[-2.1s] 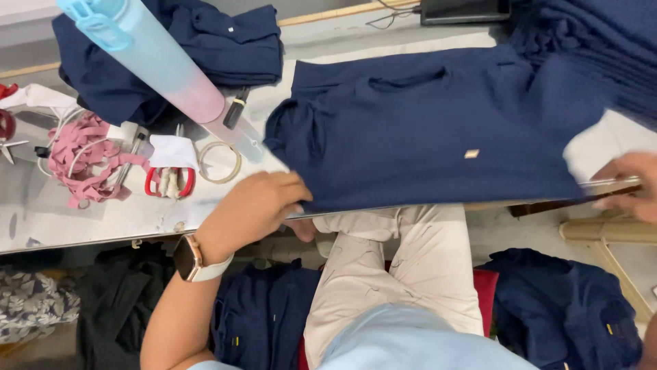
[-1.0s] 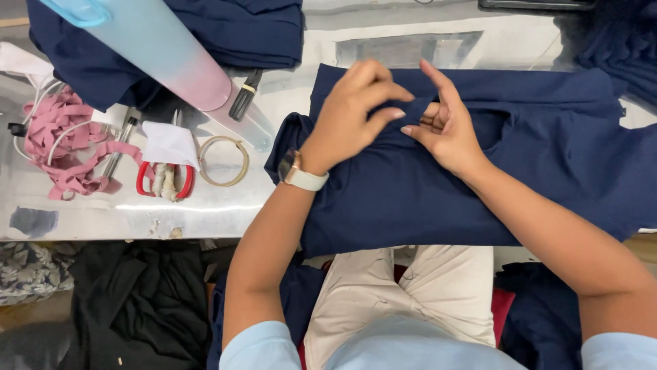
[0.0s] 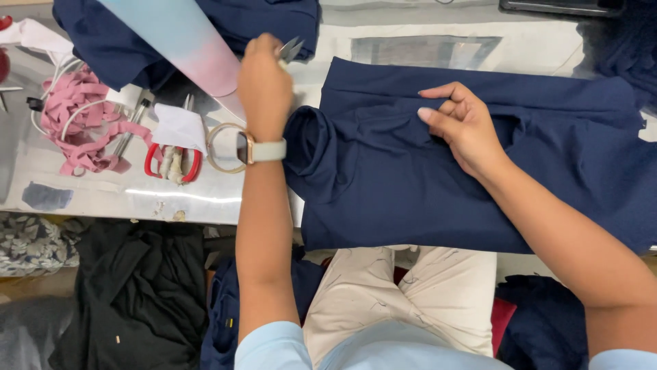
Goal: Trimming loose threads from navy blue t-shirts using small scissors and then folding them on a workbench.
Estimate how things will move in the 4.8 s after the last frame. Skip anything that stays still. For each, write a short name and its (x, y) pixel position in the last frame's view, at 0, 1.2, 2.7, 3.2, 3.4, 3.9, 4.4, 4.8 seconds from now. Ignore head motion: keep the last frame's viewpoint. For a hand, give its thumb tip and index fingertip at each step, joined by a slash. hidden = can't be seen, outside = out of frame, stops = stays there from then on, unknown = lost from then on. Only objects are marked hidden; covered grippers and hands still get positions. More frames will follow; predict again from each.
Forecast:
small black thread snips: (286, 53) hidden (399, 98) (333, 89) (320, 86) (324, 78) (419, 74) (461, 92)
left hand: (271, 64)/(281, 54) (417, 114)/(400, 112) (400, 100)/(386, 108) (336, 118)/(332, 103) (323, 114)/(320, 99) (318, 98)/(313, 84) (413, 90)/(409, 76) (420, 100)/(444, 90)
right hand: (421, 113)/(424, 97) (430, 108)/(430, 108) (424, 117)/(433, 84) (435, 111)/(441, 66) (434, 110)/(441, 66) (586, 29)/(562, 50) (506, 99)/(524, 79) (471, 102)/(468, 97)

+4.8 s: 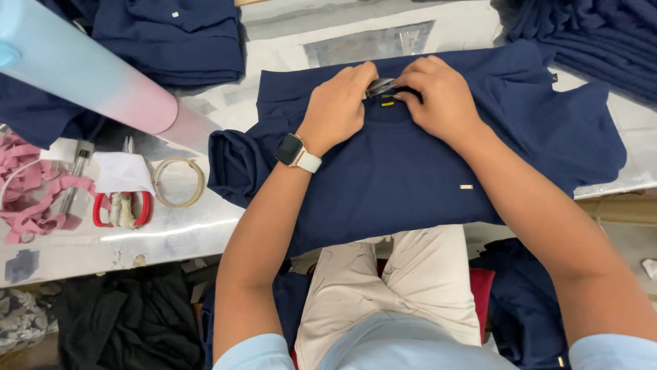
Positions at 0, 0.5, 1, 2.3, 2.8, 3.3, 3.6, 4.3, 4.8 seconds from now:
small black thread snips: (378, 87) (381, 85) (344, 68) (363, 89) (401, 92) (387, 77) (394, 83) (389, 86) (407, 93)
left hand: (349, 100)/(368, 87) (387, 89)/(370, 88) (349, 71)/(341, 77) (368, 91)/(352, 90) (397, 104)/(390, 92) (392, 93)/(382, 84) (397, 94)/(392, 86) (397, 100)/(394, 97) (409, 102)/(405, 98)
right hand: (398, 92)/(394, 88) (414, 74)/(411, 78) (392, 87)/(403, 93) (406, 64)/(396, 63) (450, 87)/(454, 69) (464, 83)/(460, 70) (435, 88)/(422, 81) (407, 105)/(411, 98) (407, 106)/(423, 107)

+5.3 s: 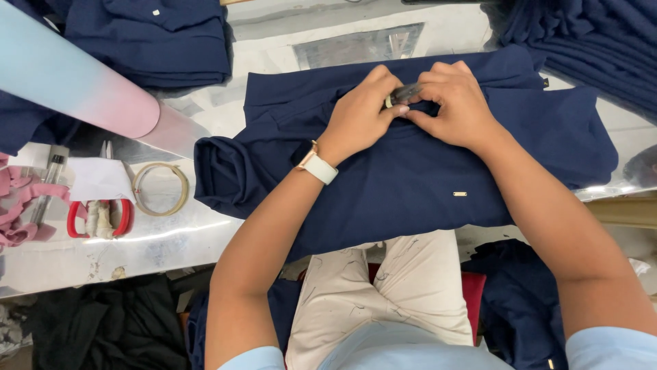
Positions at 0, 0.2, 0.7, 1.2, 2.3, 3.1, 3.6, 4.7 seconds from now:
small black thread snips: (402, 94) (391, 88) (402, 98) (392, 112) (394, 89) (394, 85) (384, 82) (415, 118)
left hand: (405, 107)/(399, 103) (399, 98)/(394, 97) (403, 108)/(396, 104) (404, 126)/(396, 128) (405, 96)/(384, 90) (403, 97)/(388, 89) (393, 94)/(382, 88) (409, 97)/(415, 98)
right hand: (403, 110)/(414, 110) (401, 114)/(408, 109) (400, 113)/(409, 111) (407, 117)/(405, 117) (433, 77)/(427, 87) (428, 96)/(437, 81) (442, 87)/(430, 81) (431, 92)/(424, 81)

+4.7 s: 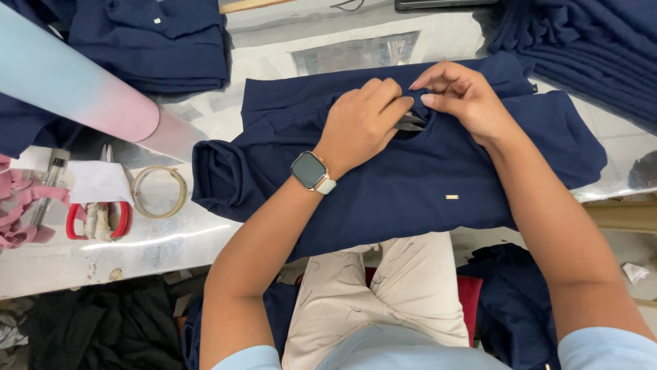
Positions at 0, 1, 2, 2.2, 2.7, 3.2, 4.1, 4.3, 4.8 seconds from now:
small black thread snips: (407, 122) (404, 108) (400, 113) (400, 113) (388, 106) (372, 94) (382, 95) (402, 107) (386, 87)
left hand: (400, 102)/(406, 103) (385, 102)/(394, 106) (398, 118)/(395, 107) (400, 117)/(394, 108) (398, 117)/(392, 111) (385, 108)/(378, 104) (395, 103)/(391, 98) (413, 104)/(420, 95) (381, 88)/(388, 83)
right hand: (422, 98)/(416, 87) (406, 120)/(409, 120) (407, 120)/(406, 121) (406, 120)/(406, 121) (410, 121)/(414, 109) (429, 104)/(432, 86) (418, 113)/(426, 106) (409, 118)/(422, 112) (400, 122)/(425, 120)

